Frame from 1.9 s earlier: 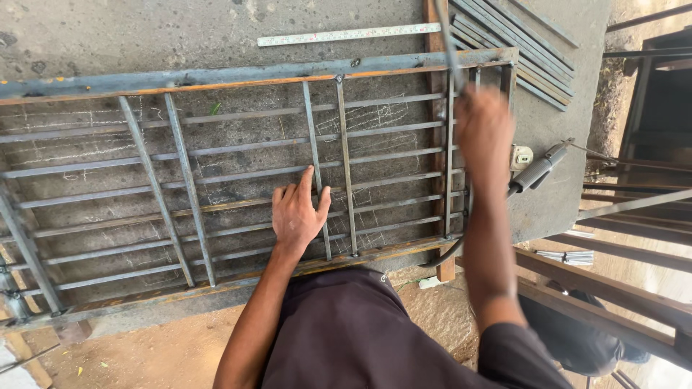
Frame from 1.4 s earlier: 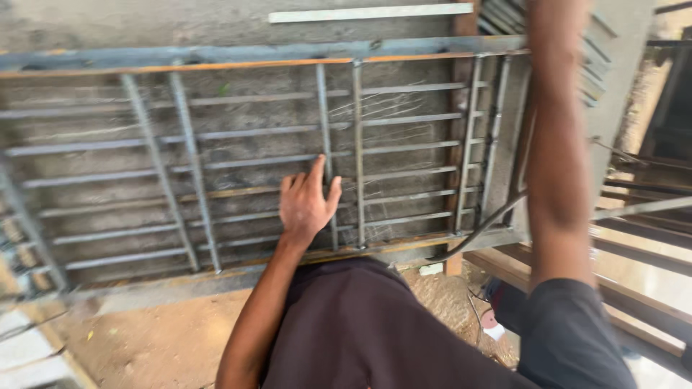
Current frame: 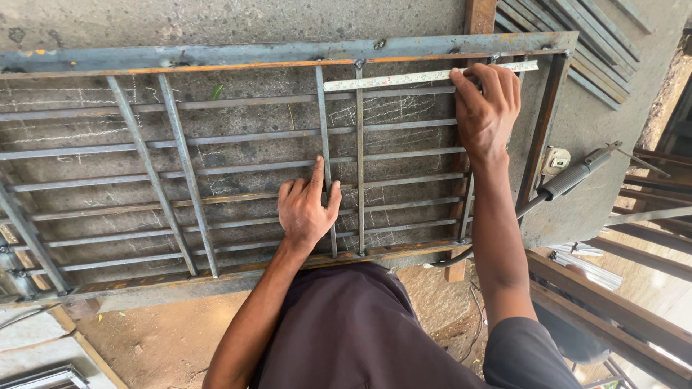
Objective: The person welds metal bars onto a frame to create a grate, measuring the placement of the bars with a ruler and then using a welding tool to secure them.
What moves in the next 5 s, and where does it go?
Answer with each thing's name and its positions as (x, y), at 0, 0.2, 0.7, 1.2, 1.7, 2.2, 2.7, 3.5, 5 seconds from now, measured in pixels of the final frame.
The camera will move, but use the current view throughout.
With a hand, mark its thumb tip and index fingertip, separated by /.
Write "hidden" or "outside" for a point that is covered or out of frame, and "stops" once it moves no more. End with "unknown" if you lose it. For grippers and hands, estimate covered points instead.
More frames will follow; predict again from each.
left hand: (336, 182)/(319, 157) (335, 183)/(319, 158) (336, 183)/(320, 158) (335, 182)/(320, 158) (336, 180)/(322, 156) (333, 180)/(321, 158) (332, 180)/(320, 158) (336, 179)/(323, 156) (331, 167)/(321, 151)
right hand: (462, 80)/(456, 75) (461, 82)/(455, 75) (461, 84)/(455, 76) (461, 83)/(455, 77) (463, 85)/(458, 77) (461, 81)/(455, 72) (454, 78)/(448, 69) (452, 82)/(445, 70) (448, 82)/(441, 73)

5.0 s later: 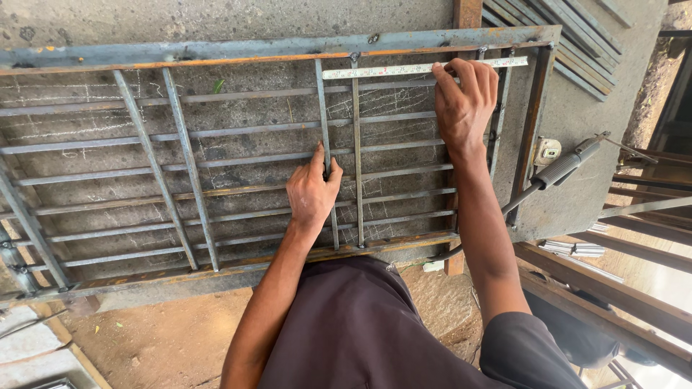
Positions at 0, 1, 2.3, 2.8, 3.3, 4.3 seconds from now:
white measuring ruler: (425, 68) (431, 99) hidden hidden (458, 144) (458, 144)
welding electrode holder: (566, 164) (566, 164) (566, 164) (566, 164) (612, 140) (518, 162)
square steel bar: (327, 155) (328, 155) (328, 163) (321, 166) (321, 134) (320, 118)
left hand: (332, 160)/(322, 145) (333, 159)/(323, 146) (332, 161)/(322, 145) (326, 160)/(316, 143) (328, 129)/(316, 112) (325, 113)/(313, 93)
right hand: (443, 75)/(436, 65) (442, 75)/(438, 66) (571, 67)/(572, 72) (576, 166)/(604, 172) (569, 150)/(628, 162) (556, 195)/(554, 79)

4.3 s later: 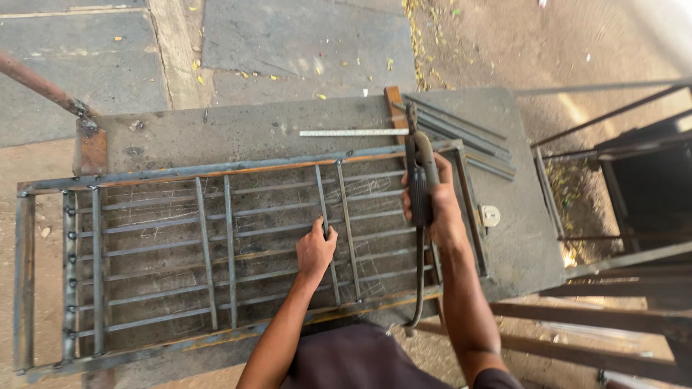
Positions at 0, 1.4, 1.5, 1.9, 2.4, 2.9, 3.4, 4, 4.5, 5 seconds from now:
welding electrode holder: (418, 178) (365, 200) (363, 199) (355, 206) (345, 203) (343, 206) (343, 205) (432, 176) (532, 214) (538, 219)
square steel bar: (327, 233) (327, 236) (327, 237) (327, 236) (328, 240) (329, 244) (329, 244) (330, 250) (324, 245) (326, 246)
left hand: (330, 228)/(321, 218) (331, 230)/(321, 220) (332, 231)/(322, 223) (331, 232)/(322, 221) (332, 236)/(322, 226) (334, 239)/(322, 224) (334, 241)/(322, 226) (333, 245)/(324, 234) stops
right hand: (439, 184)/(426, 152) (366, 223)/(364, 190) (366, 220)/(361, 189) (351, 226)/(351, 196) (345, 227)/(336, 198) (347, 227)/(338, 198) (345, 227)/(339, 198) (409, 189)/(426, 177) (502, 221)/(545, 217) (512, 221)/(550, 214)

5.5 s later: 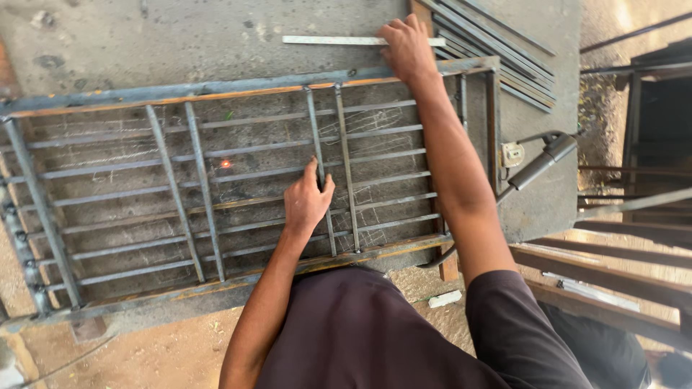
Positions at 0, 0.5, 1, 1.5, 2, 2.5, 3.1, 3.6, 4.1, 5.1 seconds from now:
white measuring ruler: (363, 41) (394, 145) (397, 212) (395, 216) (396, 216) (398, 218) (400, 222) (404, 219) (405, 183) (409, 95)
square steel bar: (321, 172) (313, 164) (320, 188) (322, 194) (322, 195) (322, 189) (321, 194) (321, 190) (315, 175) (317, 168)
left hand: (328, 175)/(314, 157) (326, 184)/(305, 158) (324, 188)/(307, 162) (325, 198)/(309, 170) (323, 197)/(312, 171) (325, 194)/(310, 160) (324, 195)/(312, 170) (324, 194)/(311, 165) (328, 203)/(305, 162) (330, 199)/(309, 156)
right hand: (386, 51)/(382, 34) (436, 157)/(431, 147) (429, 222)/(424, 216) (426, 223)/(421, 219) (425, 224)/(421, 219) (425, 226)/(421, 220) (425, 227)/(421, 221) (429, 223)/(424, 219) (430, 98)/(419, 94) (425, 107)/(422, 98)

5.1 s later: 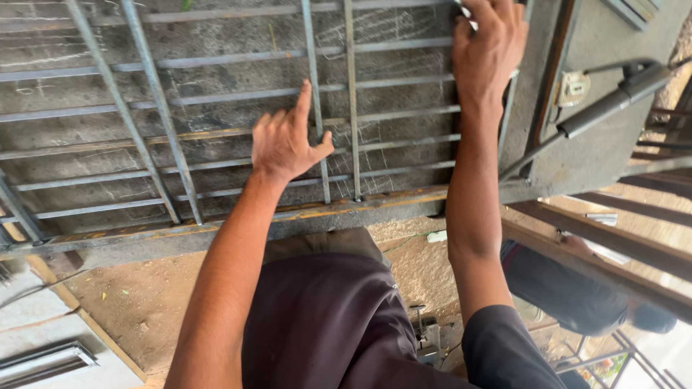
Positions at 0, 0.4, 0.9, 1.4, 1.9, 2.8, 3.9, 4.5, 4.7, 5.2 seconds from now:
white measuring ruler: (467, 15) (469, 100) stops
welding electrode holder: (613, 102) (613, 102) (622, 81) (489, 218) (403, 230) (386, 211) (371, 220) (376, 233) stops
square steel bar: (315, 95) (310, 100) (315, 94) (314, 77) (316, 91) (311, 76) (309, 79) (318, 68) (319, 72) (317, 76)
left hand: (329, 135)/(303, 78) (322, 139)/(297, 85) (327, 124)/(303, 66) (328, 116)/(300, 53) (327, 116)/(301, 58) (325, 121)/(298, 59) (321, 119)/(296, 60) (280, 84)/(305, 65) (279, 93)/(304, 72) (306, 98)/(310, 69)
right hand: (476, 16)/(476, 1) (566, 120)/(612, 122) (589, 111)/(620, 113) (471, 263)/(512, 239) (396, 263)/(415, 239) (383, 248)/(397, 219) (367, 252)/(380, 224) (375, 261)/(372, 239) (378, 258)/(381, 235) (380, 256)/(383, 230)

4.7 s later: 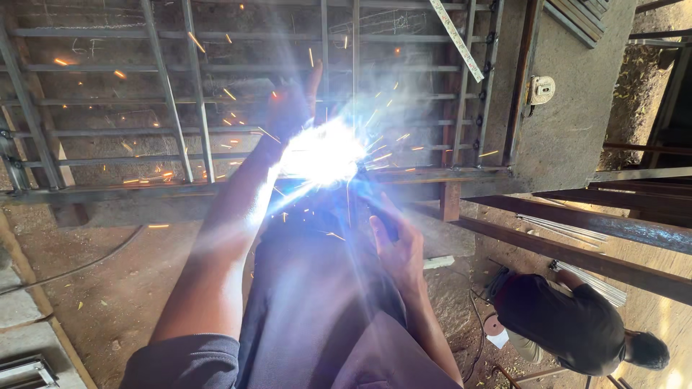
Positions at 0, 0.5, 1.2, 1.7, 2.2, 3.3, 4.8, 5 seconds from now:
welding electrode holder: (374, 203) (377, 204) (374, 202) (372, 205) (408, 194) (332, 11) (349, 31) (348, 32)
square steel bar: (325, 71) (325, 72) (323, 73) (323, 73) (318, 68) (326, 87) stops
left hand: (291, 90)/(313, 70) (313, 99)/(318, 71) (325, 98)/(309, 55) (325, 104)/(307, 57) (326, 107)/(309, 55) (337, 116)/(314, 60) stops
right hand: (376, 220)/(378, 196) (378, 219)/(381, 194) (376, 221)/(368, 195) (373, 225)/(370, 200) (404, 211)/(417, 189) (353, 48)/(346, 10) (355, 54)/(342, 21) (354, 52)/(350, 26)

